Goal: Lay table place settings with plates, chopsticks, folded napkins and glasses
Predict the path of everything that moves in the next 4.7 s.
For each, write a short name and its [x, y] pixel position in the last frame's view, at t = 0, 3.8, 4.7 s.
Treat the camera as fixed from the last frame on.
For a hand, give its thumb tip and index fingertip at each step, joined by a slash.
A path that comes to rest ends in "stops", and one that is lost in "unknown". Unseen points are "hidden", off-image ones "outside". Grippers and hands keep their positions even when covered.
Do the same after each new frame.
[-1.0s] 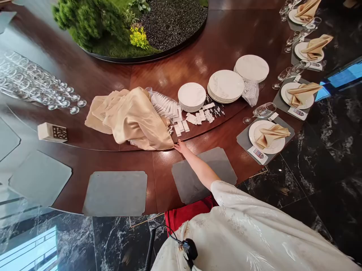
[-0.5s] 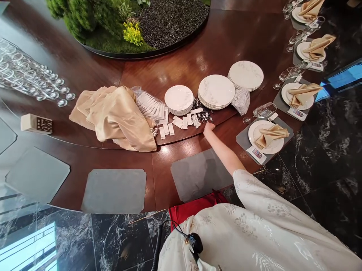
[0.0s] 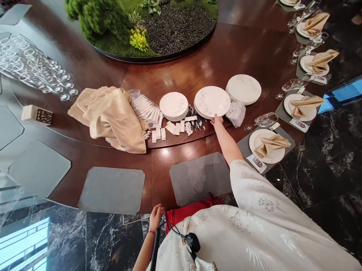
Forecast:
large white dinner plate: [213, 102] [203, 175] [201, 174]
small white plate: [174, 104] [175, 119] [204, 176]
left hand: [165, 203]/[164, 204] [180, 193]/[180, 195] [189, 179]/[182, 173]
right hand: [216, 114]/[215, 115] [179, 117]/[180, 116] [205, 181]/[210, 182]

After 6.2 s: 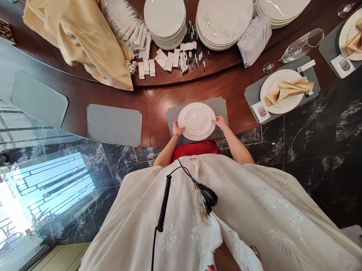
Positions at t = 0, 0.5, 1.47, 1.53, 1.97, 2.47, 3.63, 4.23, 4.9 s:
white chopstick rest: hidden hidden [159, 65] [159, 65] [177, 94] [193, 115] [218, 109] stops
left hand: [184, 127]/[178, 122] [178, 123]/[176, 121] [172, 79]/[169, 78] [172, 78]/[169, 79] [180, 99]/[179, 102] [189, 120]/[188, 117] [174, 124]/[173, 124] [179, 129]/[178, 126] [181, 126]/[179, 126]
right hand: [211, 121]/[214, 119] [214, 112]/[217, 114] [189, 104]/[190, 106] [190, 105]/[191, 107] [192, 112]/[194, 114] [193, 117]/[194, 117] [224, 107]/[224, 109] [224, 108]/[224, 108] [226, 105]/[227, 104]

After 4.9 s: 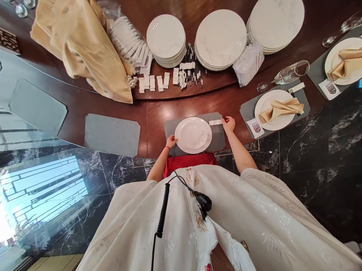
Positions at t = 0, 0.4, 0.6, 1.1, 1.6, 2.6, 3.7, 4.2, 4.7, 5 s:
pair of black chopsticks: hidden [202, 78] [204, 76] [205, 89] [191, 140] [199, 132] [212, 133] [213, 133] stops
left hand: [179, 137]/[177, 137] [180, 137]/[178, 139] [180, 138]/[178, 140] [177, 135]/[175, 133] [190, 138]/[190, 138] [193, 130]/[191, 130] [177, 132]/[178, 130] [176, 135]/[176, 132] unknown
right hand: [223, 119]/[224, 117] [206, 87]/[206, 85] [202, 83]/[204, 81] [205, 102]/[207, 102] [199, 143]/[202, 146] [196, 140]/[199, 140] [212, 139]/[215, 137] [212, 140]/[214, 137] [212, 140]/[214, 137] [216, 128]/[218, 126]

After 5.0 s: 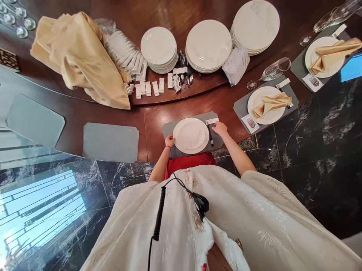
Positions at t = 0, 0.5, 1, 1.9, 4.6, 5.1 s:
printed wet wipe packet: hidden hidden hidden hidden [140, 72] [158, 141]
left hand: [175, 139]/[175, 136] [174, 142]/[174, 139] [174, 143]/[174, 141] [174, 138]/[173, 135] [144, 81]/[150, 83] [152, 137]/[155, 140]
right hand: [213, 127]/[215, 125] [229, 51]/[232, 59] unknown

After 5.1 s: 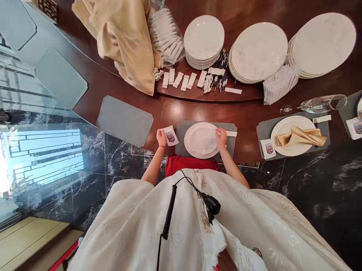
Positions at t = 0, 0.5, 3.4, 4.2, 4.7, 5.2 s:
printed wet wipe packet: [170, 136] [182, 147] [178, 152] stops
gold cloth napkin: hidden hidden hidden hidden [60, 257] [43, 209]
left hand: [164, 128]/[165, 131] [178, 136]/[180, 136] unknown

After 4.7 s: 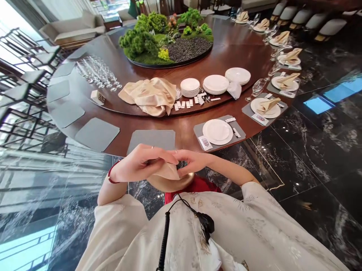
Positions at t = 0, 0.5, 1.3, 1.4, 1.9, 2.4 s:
gold cloth napkin: [170, 176] [135, 162] [111, 152] [109, 134] [125, 130] [130, 129]
left hand: [165, 161]/[175, 164] [105, 161]/[122, 159] unknown
right hand: [174, 177]/[169, 171] [147, 159]/[158, 162] [152, 118]/[153, 126] [133, 111]/[135, 119] [122, 114]/[140, 120] [131, 116]/[146, 118]

